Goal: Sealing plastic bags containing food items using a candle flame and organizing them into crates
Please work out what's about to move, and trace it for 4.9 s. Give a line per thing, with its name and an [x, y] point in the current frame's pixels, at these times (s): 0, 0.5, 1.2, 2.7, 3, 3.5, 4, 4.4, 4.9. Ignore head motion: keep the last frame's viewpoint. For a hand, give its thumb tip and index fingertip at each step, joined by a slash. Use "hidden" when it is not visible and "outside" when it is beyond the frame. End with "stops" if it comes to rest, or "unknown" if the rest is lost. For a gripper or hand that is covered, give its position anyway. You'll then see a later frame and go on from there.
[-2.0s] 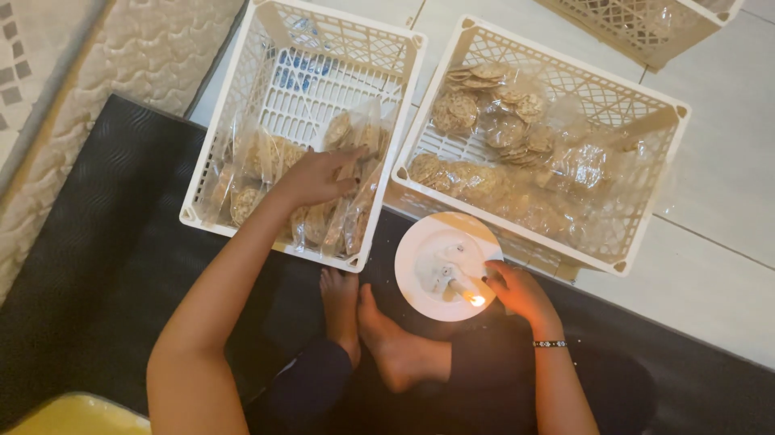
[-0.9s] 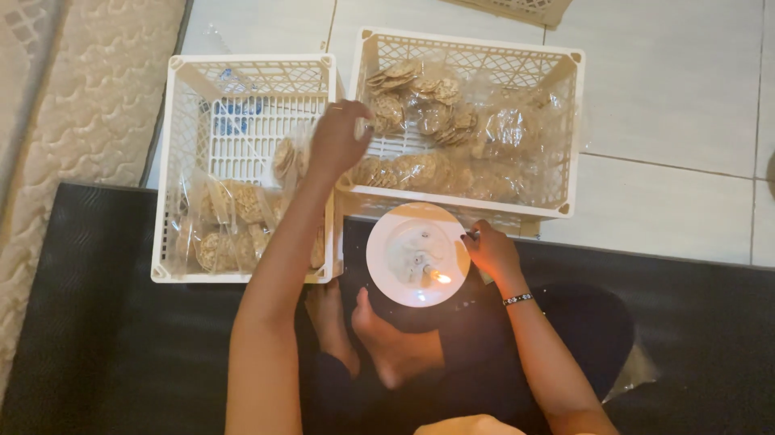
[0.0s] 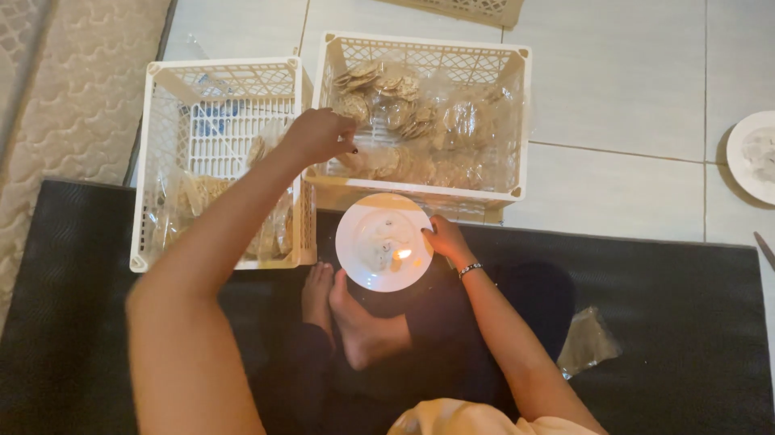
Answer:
clear plastic bag of round crackers: [356, 157] [351, 253] [376, 318] [375, 294] [375, 292] stops
left hand: [350, 148]/[344, 142] [368, 252]/[339, 234] [359, 329]/[365, 302] [358, 276]/[361, 268] [353, 268]/[353, 263] [355, 264]/[355, 259] [353, 260]/[352, 258] [348, 261]/[348, 259] [345, 261]/[346, 260]
right hand: [424, 229]/[426, 225] [445, 240]/[449, 222] [388, 312]/[385, 314] [413, 275]/[412, 275] [410, 271]/[408, 271] [410, 265]/[409, 263] [407, 262]/[408, 258] stops

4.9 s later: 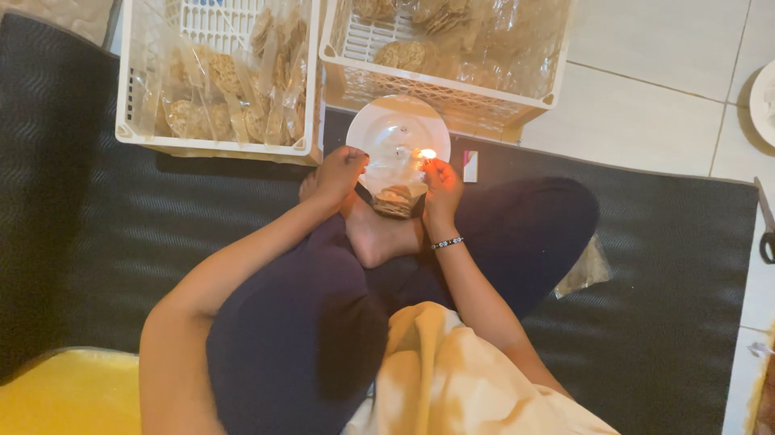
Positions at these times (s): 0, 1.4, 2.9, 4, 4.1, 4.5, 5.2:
clear plastic bag of round crackers: [395, 192] [397, 202] [396, 203] [392, 220] [397, 219] [400, 207] [399, 199]
left hand: [367, 158]/[366, 159] [400, 185]/[400, 173] [401, 187]/[398, 184] [399, 204]/[400, 190] [407, 201]/[401, 195] [401, 177]/[399, 182] [404, 174]/[398, 176]
right hand: [429, 162]/[430, 162] [417, 184]/[416, 184] [405, 191]/[406, 185] [425, 198]/[416, 199] [424, 197]/[418, 196] [423, 178]/[418, 181] [427, 168]/[420, 173]

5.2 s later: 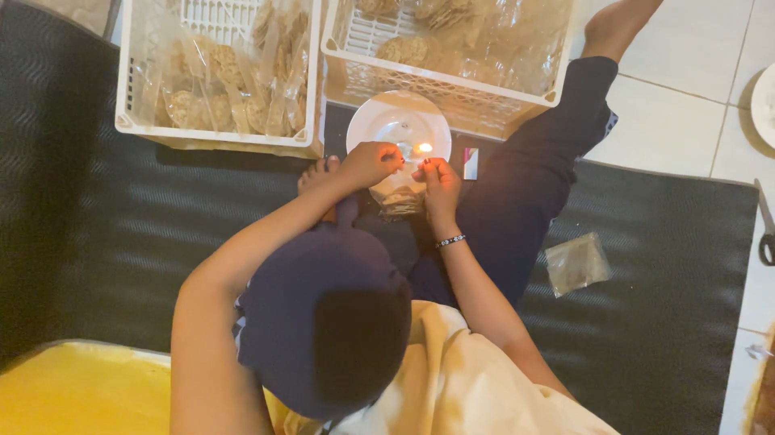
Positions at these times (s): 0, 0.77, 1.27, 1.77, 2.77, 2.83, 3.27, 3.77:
left hand: [404, 166]/[398, 169] [412, 185]/[404, 186] [410, 190]/[407, 190] [412, 192]/[407, 192] [414, 175]/[410, 175] [413, 170]/[409, 166] [392, 161]/[393, 161] [398, 155]/[399, 153]
right hand: [428, 161]/[421, 166] [419, 189]/[426, 180] [426, 192]/[436, 181] [432, 203]/[448, 178] [435, 173]/[435, 168] [436, 170]/[435, 170] [439, 162]/[437, 164] [446, 159]/[444, 160]

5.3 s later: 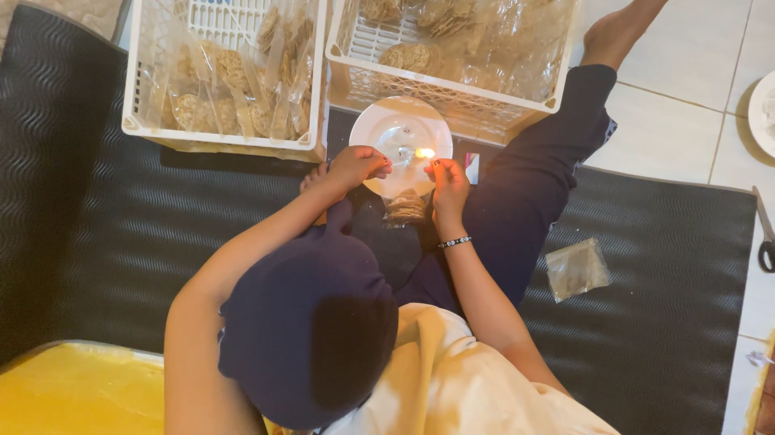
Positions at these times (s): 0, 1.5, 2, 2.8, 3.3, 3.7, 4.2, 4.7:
left hand: [385, 161]/[389, 163] [411, 180]/[401, 174] [398, 176]/[395, 170] [393, 162]/[390, 162] [395, 159]/[391, 159] [397, 159]/[394, 158] [402, 155]/[398, 153] [405, 157]/[402, 153]
right hand: [437, 160]/[434, 162] [419, 178]/[416, 180] [436, 175]/[433, 177] [444, 170]/[441, 168] [444, 168]/[443, 167] [449, 167]/[447, 167] [454, 167]/[452, 168] [456, 169]/[455, 169]

